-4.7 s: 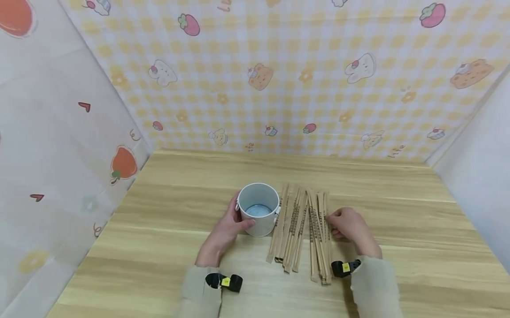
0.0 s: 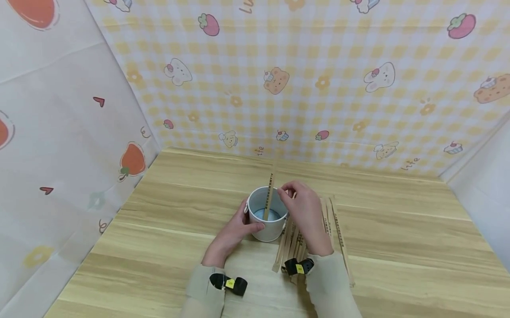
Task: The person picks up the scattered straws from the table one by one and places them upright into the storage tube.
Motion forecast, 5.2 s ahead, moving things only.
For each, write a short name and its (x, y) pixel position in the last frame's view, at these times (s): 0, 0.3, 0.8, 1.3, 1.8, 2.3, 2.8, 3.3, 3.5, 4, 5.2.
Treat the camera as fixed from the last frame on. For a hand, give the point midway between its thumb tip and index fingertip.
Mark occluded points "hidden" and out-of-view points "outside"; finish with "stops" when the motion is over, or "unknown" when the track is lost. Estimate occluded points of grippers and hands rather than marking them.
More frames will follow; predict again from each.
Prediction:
straw in brown paper wrapper: (340, 238) (340, 238) (340, 238) (340, 238) (340, 240) (330, 242) (329, 241) (332, 241) (334, 237) (340, 211) (316, 179)
right hand: (278, 191) (286, 189) (314, 194) (336, 203) (335, 210) (325, 220) (325, 220) (328, 216) (329, 208) (341, 186) (334, 171)

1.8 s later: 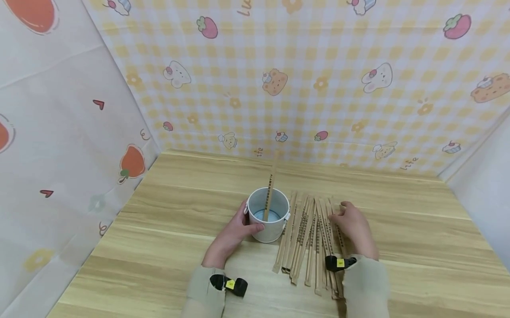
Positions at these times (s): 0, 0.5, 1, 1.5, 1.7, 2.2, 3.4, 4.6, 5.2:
straw in brown paper wrapper: (340, 240) (330, 242) (329, 241) (331, 241) (334, 237) (339, 211) (315, 179) (276, 190) (275, 191)
right hand: (335, 210) (324, 220) (324, 221) (327, 216) (329, 208) (340, 186) (332, 171) (279, 184) (297, 181)

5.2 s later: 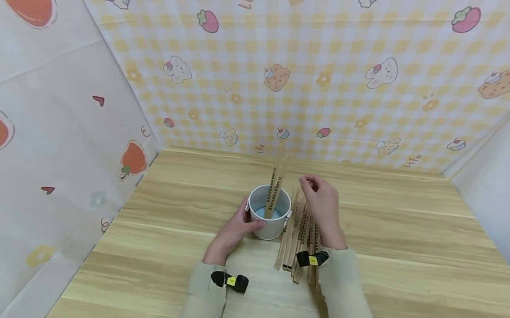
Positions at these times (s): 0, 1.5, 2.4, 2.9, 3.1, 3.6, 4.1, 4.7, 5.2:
straw in brown paper wrapper: hidden (326, 237) (323, 239) (325, 236) (326, 232) (330, 212) (331, 195) (346, 172) (315, 175)
right hand: (299, 179) (319, 206) (317, 216) (321, 209) (324, 202) (329, 186) (336, 177) (354, 166) (320, 168)

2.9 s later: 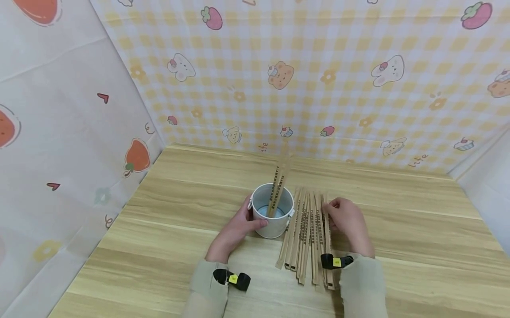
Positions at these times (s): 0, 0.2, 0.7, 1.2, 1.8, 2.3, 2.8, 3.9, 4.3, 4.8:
straw in brown paper wrapper: (328, 236) (329, 232) (333, 211) (335, 195) (351, 172) (319, 174) (296, 182) (288, 184) stops
right hand: (324, 208) (327, 202) (333, 186) (340, 177) (359, 165) (324, 167) (299, 173) (304, 177) (318, 182) (323, 196)

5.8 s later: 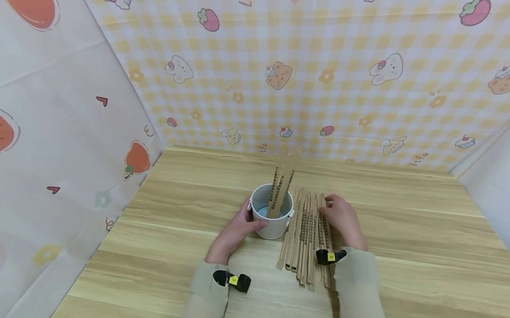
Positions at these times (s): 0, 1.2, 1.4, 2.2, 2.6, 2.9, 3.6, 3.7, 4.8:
straw in brown paper wrapper: (328, 237) (332, 226) (333, 221) (333, 197) (345, 182) (358, 182) (317, 183) (313, 183) (290, 186)
right hand: (322, 203) (327, 197) (328, 192) (342, 171) (367, 168) (385, 173) (337, 171) (329, 171) (295, 180)

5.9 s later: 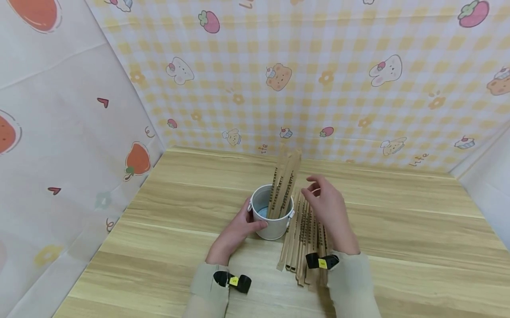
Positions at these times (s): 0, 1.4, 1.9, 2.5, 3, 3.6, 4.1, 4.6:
right hand: (302, 184) (304, 204) (306, 204) (322, 202) (330, 205) (331, 205) (331, 205) (333, 194)

